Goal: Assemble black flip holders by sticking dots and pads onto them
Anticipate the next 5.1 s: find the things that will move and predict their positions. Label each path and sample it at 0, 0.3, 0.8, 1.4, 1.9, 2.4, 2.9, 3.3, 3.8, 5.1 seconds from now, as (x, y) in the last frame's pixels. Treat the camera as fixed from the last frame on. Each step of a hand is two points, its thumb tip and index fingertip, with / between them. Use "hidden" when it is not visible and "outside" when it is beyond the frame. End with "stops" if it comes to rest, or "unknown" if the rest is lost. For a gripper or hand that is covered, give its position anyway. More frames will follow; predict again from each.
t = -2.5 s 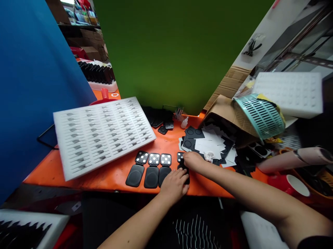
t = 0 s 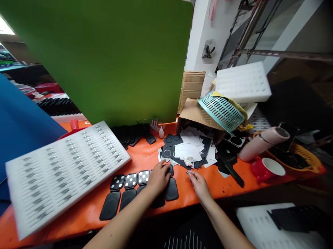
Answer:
thin white stick: hidden (178, 171) hidden hidden hidden hidden hidden hidden hidden (171, 164)
left hand: (171, 175)/(172, 166) (175, 206)/(177, 187) stops

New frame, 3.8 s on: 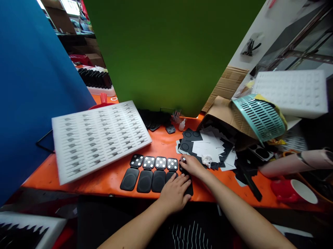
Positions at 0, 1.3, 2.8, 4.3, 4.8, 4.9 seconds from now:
thin white stick: hidden (190, 157) hidden (201, 161) (190, 165) (189, 164)
crumpled white wad: (207, 160) (207, 160) (187, 161) (214, 156) stops
right hand: (181, 162)/(180, 161) (191, 158)/(192, 159) (194, 163)/(189, 158) (194, 162)/(195, 165) (187, 166)/(187, 167) (187, 166)/(187, 166)

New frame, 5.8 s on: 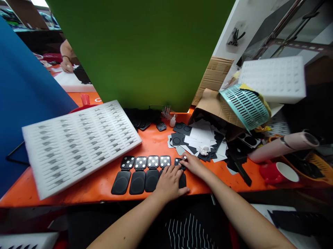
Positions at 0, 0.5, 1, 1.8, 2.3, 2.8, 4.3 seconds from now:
thin white stick: hidden hidden (191, 160) hidden hidden hidden (200, 156)
left hand: (190, 191)/(184, 171) (190, 190)/(184, 171) (190, 190)/(184, 171) (189, 191)/(182, 171) (189, 192)/(182, 173) (188, 187)/(183, 172) (185, 176)/(182, 161)
right hand: (181, 162)/(181, 159) (182, 161)/(181, 161) (186, 160)/(187, 163) (184, 169)/(182, 169) (184, 163)/(182, 163) (185, 161)/(183, 160) (203, 159)/(198, 156)

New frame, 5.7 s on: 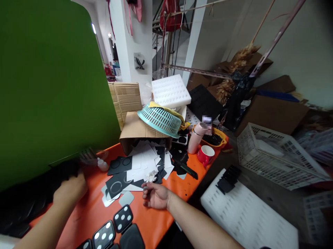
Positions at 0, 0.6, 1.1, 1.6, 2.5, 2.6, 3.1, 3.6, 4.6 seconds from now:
black flip holder: hidden hidden hidden (139, 214) (155, 232) (149, 220) (154, 224) (152, 228) (152, 229)
thin white stick: hidden hidden hidden (154, 187) (162, 190) (163, 191) (163, 200) (158, 199) (150, 197)
left hand: (82, 179)/(81, 172) (71, 189)/(70, 180) unknown
right hand: (148, 186)/(145, 186) (148, 187)/(145, 188) (149, 186)/(145, 186) (162, 185)/(158, 185) (156, 207)/(152, 205) (164, 193)/(161, 191) (157, 203)/(157, 200) (147, 211)/(147, 210) (146, 207)/(147, 211)

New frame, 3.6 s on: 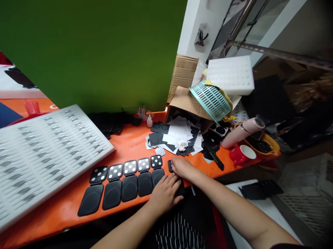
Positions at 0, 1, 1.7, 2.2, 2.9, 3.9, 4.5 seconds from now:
thin white stick: (186, 161) (179, 157) hidden hidden hidden hidden (175, 152)
right hand: (173, 165)/(173, 165) (174, 162)/(173, 165) (169, 169)/(171, 169) (171, 158)/(174, 163) (166, 159)/(169, 160) (166, 162)/(170, 164) (173, 157)/(176, 160)

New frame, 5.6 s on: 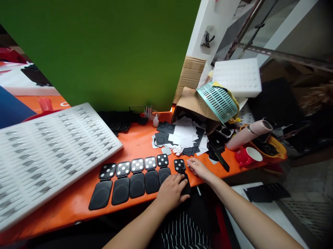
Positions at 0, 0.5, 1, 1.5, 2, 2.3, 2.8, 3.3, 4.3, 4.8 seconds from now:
black flip holder: (182, 175) (181, 176) (182, 175) (182, 174) (178, 171) (176, 169) stops
black pad sheet with ring cutout: (162, 138) (162, 138) (162, 138) (162, 138) (162, 138) (162, 138) (162, 138) (161, 140) (164, 131) (164, 135)
left hand: (189, 198)/(188, 181) (189, 198)/(188, 181) (188, 198)/(188, 181) (189, 196)/(189, 181) (187, 192)/(186, 177) (184, 186)/(183, 174) (184, 190)/(183, 176) (184, 190)/(183, 176) unknown
right hand: (186, 159)/(188, 164) (179, 166)/(182, 166) (193, 160)/(195, 166) (203, 196)/(202, 194) (196, 185)/(196, 195) (201, 180)/(202, 187) (167, 153)/(161, 149) (167, 145)/(166, 144) (167, 139)/(165, 132) (167, 140)/(168, 132)

